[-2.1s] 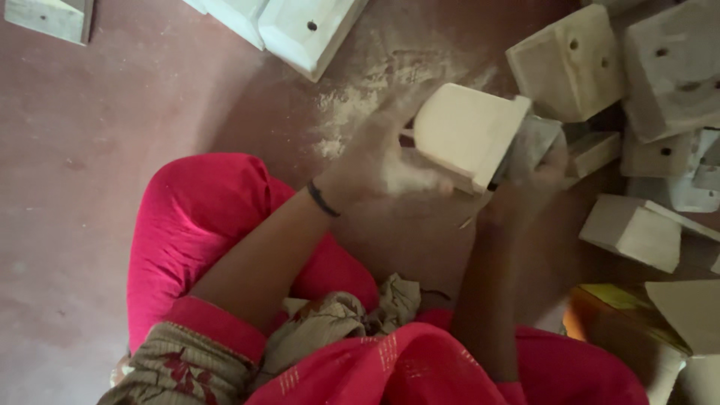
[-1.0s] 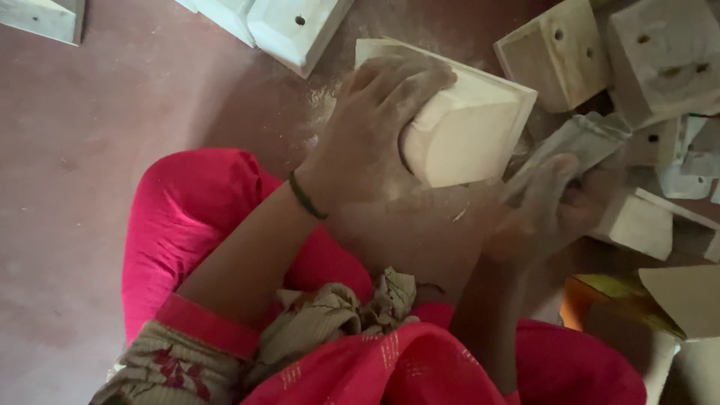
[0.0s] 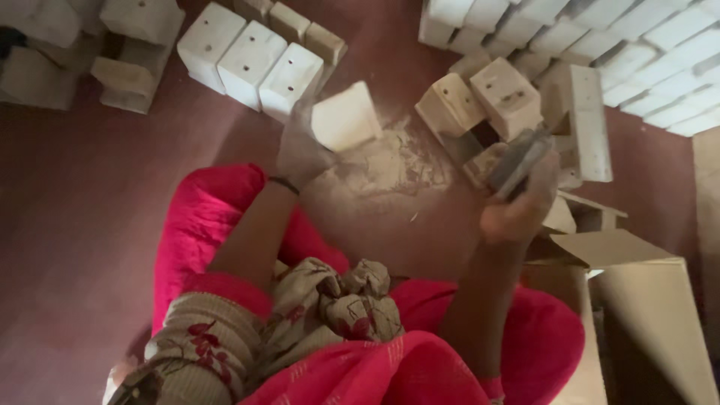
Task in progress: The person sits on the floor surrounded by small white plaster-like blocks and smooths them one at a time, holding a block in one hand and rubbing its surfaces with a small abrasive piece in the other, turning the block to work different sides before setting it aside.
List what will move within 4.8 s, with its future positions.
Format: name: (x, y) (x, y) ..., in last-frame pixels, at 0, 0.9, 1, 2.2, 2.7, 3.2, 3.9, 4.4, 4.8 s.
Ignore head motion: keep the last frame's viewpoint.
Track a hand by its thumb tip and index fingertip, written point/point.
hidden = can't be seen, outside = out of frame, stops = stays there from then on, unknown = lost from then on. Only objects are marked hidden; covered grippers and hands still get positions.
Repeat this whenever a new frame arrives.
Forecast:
pale wooden block with backplate: (344, 117) (399, 125) (413, 124) (384, 162) (376, 169) (386, 176) (397, 183) stops
folded grey sandpaper: (519, 163) (541, 193) (523, 182) (386, 167) (371, 179) (405, 192) (413, 203) (438, 192) (414, 201)
left hand: (372, 141)/(348, 84) (388, 131)/(393, 83) (407, 131)/(409, 82) (378, 190)/(370, 141) (379, 199)/(358, 148) (401, 204)/(390, 157) (411, 211)/(412, 164) (406, 212)/(407, 165) (413, 210)/(406, 163)
right hand: (535, 158)/(546, 138) (558, 174)/(553, 164) (528, 160)/(525, 153) (374, 177)/(394, 148) (362, 185)/(381, 162) (399, 183)/(415, 169) (414, 192)/(428, 176) (425, 189)/(430, 180) (412, 187)/(422, 178)

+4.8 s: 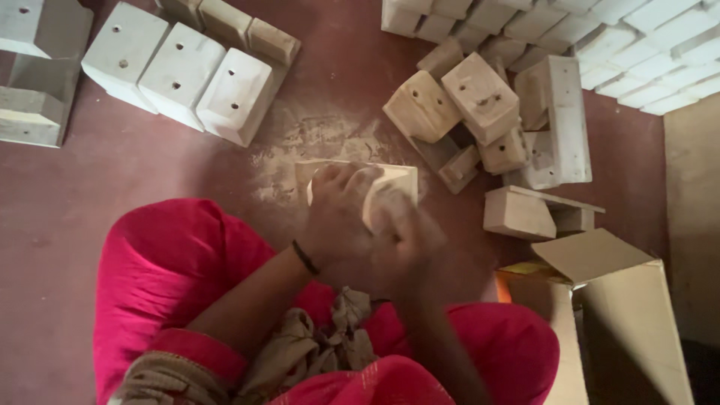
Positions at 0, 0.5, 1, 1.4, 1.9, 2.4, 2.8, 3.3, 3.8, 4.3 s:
pale wooden block with backplate: (366, 194) (378, 194) (377, 189) (380, 196) (382, 199) (376, 189) (376, 187) (380, 191) (384, 195) (381, 189)
folded grey sandpaper: (389, 214) (433, 185) (402, 203) (427, 198) (436, 196) (399, 211) (401, 207) (438, 190) (410, 210) (439, 187)
left hand: (388, 220)/(378, 171) (392, 223)/(391, 168) (397, 214)/(393, 164) (402, 226)/(401, 175) (395, 230)/(398, 177) (388, 214)/(387, 167) (393, 219)/(385, 165) (389, 225)/(388, 165) (397, 222)/(398, 171) (395, 224)/(387, 163)
right hand: (385, 199)/(395, 187) (411, 185)/(415, 175) (422, 185)/(433, 166) (412, 195)/(428, 177) (419, 193)/(435, 176) (400, 199)/(416, 178) (406, 202)/(425, 184) (416, 201)/(433, 180) (408, 198)/(433, 183) (428, 192)/(448, 179)

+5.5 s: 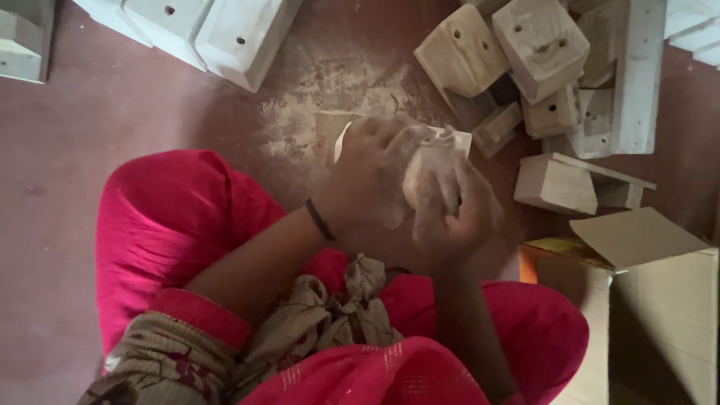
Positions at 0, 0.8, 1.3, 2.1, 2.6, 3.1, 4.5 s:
pale wooden block with backplate: (407, 154) (406, 149) (410, 145) (422, 165) (422, 167) (423, 164) (416, 146)
folded grey sandpaper: (440, 163) (471, 146) (450, 166) (464, 157) (465, 161) (475, 158) (445, 169)
left hand: (419, 197)/(430, 131) (412, 184)/(417, 119) (423, 181)/(419, 110) (421, 186)/(447, 129) (419, 187)/(448, 135) (429, 190)/(453, 133) (433, 181)/(425, 116)
right hand: (440, 161)/(470, 145) (454, 151)/(482, 143) (440, 165)/(463, 151) (449, 164)/(476, 148) (453, 166)/(477, 147) (457, 167)/(485, 151) (442, 165)/(469, 150)

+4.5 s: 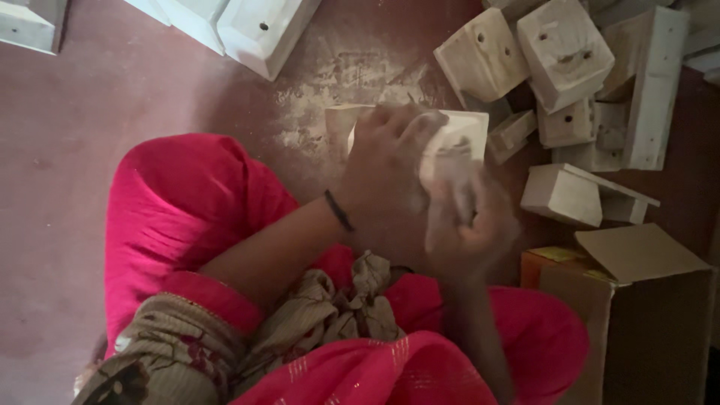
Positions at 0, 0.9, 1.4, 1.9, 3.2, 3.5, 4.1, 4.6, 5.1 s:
pale wooden block with backplate: (428, 146) (426, 150) (418, 156) (414, 142) (423, 152) (425, 152) (418, 143) (422, 138) (416, 133)
folded grey sandpaper: (454, 171) (495, 149) (471, 158) (448, 166) (491, 150) (497, 151) (451, 160) (472, 158) (434, 164)
left hand: (442, 183)/(440, 117) (429, 185)/(440, 120) (429, 193)/(434, 124) (421, 183)/(424, 108) (424, 192)/(437, 124) (427, 190)/(435, 123) (424, 177)/(427, 105) (426, 172)/(425, 102) (415, 167)/(411, 89)
right hand: (452, 167)/(480, 154) (473, 157)/(503, 146) (457, 160)/(493, 149) (446, 162)/(481, 145) (472, 157)/(497, 145) (468, 164)/(499, 148) (454, 159)/(478, 147) (452, 165)/(485, 148) (434, 170)/(467, 151)

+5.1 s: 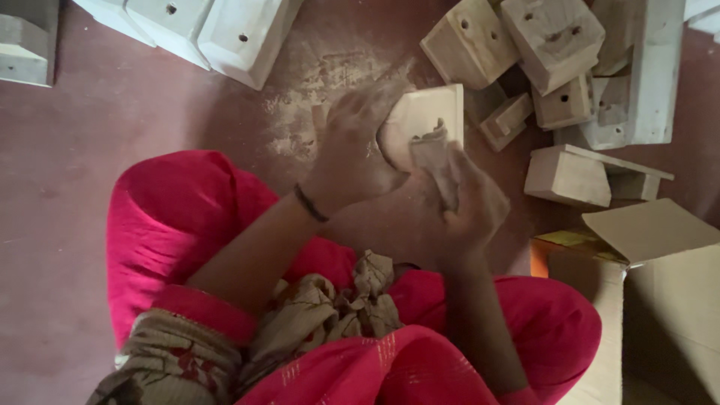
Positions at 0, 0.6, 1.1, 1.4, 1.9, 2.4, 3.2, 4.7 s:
pale wooden block with backplate: (411, 127) (415, 143) (415, 143) (418, 145) (417, 147) (409, 141) (422, 148) (334, 73)
folded grey sandpaper: (432, 158) (473, 143) (451, 152) (456, 155) (469, 147) (460, 147) (493, 137) (515, 126)
left hand: (413, 161)/(401, 84) (419, 179)/(419, 105) (424, 183)/(424, 106) (424, 181)/(427, 108) (422, 185)/(425, 105) (419, 180)/(416, 101) (422, 188)/(427, 110) (378, 103)/(413, 82)
right hand: (432, 163)/(464, 141) (454, 154)/(487, 136) (453, 151)/(480, 139) (457, 153)/(482, 141) (458, 154)/(494, 135) (458, 150)/(481, 133) (468, 147)/(500, 135) (510, 123)/(528, 109)

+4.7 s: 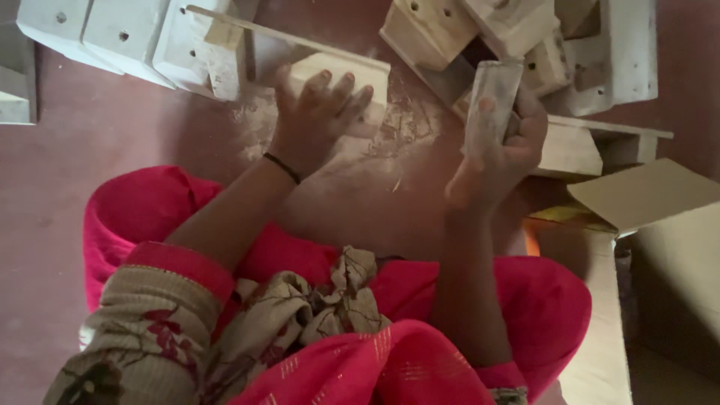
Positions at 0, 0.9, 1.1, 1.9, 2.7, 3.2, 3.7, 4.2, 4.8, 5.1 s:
pale wooden block with backplate: (306, 77) (358, 106) (345, 121) (368, 109) (378, 116) (377, 137) (393, 127) (381, 118) (367, 113) (380, 141)
folded grey sandpaper: (493, 104) (410, 106) (398, 106) (530, 144) (412, 140) (405, 170) (448, 137) (431, 160) (428, 130) (449, 116)
left hand: (355, 100)/(385, 74) (371, 154)/(329, 72) (352, 183)/(325, 78) (387, 156)/(333, 56) (360, 105)/(354, 57) (356, 131)/(347, 86) (367, 123)/(358, 69) (354, 113)/(342, 63) (382, 152)/(323, 59) (375, 189)/(342, 93)
right hand: (487, 101)/(506, 84) (420, 94)/(408, 88) (408, 94)/(393, 84) (517, 170)/(530, 140) (401, 139)/(426, 109) (396, 172)/(402, 155) (434, 147)/(455, 122) (431, 157)/(452, 130) (423, 148)/(444, 118) (440, 130)/(455, 99)

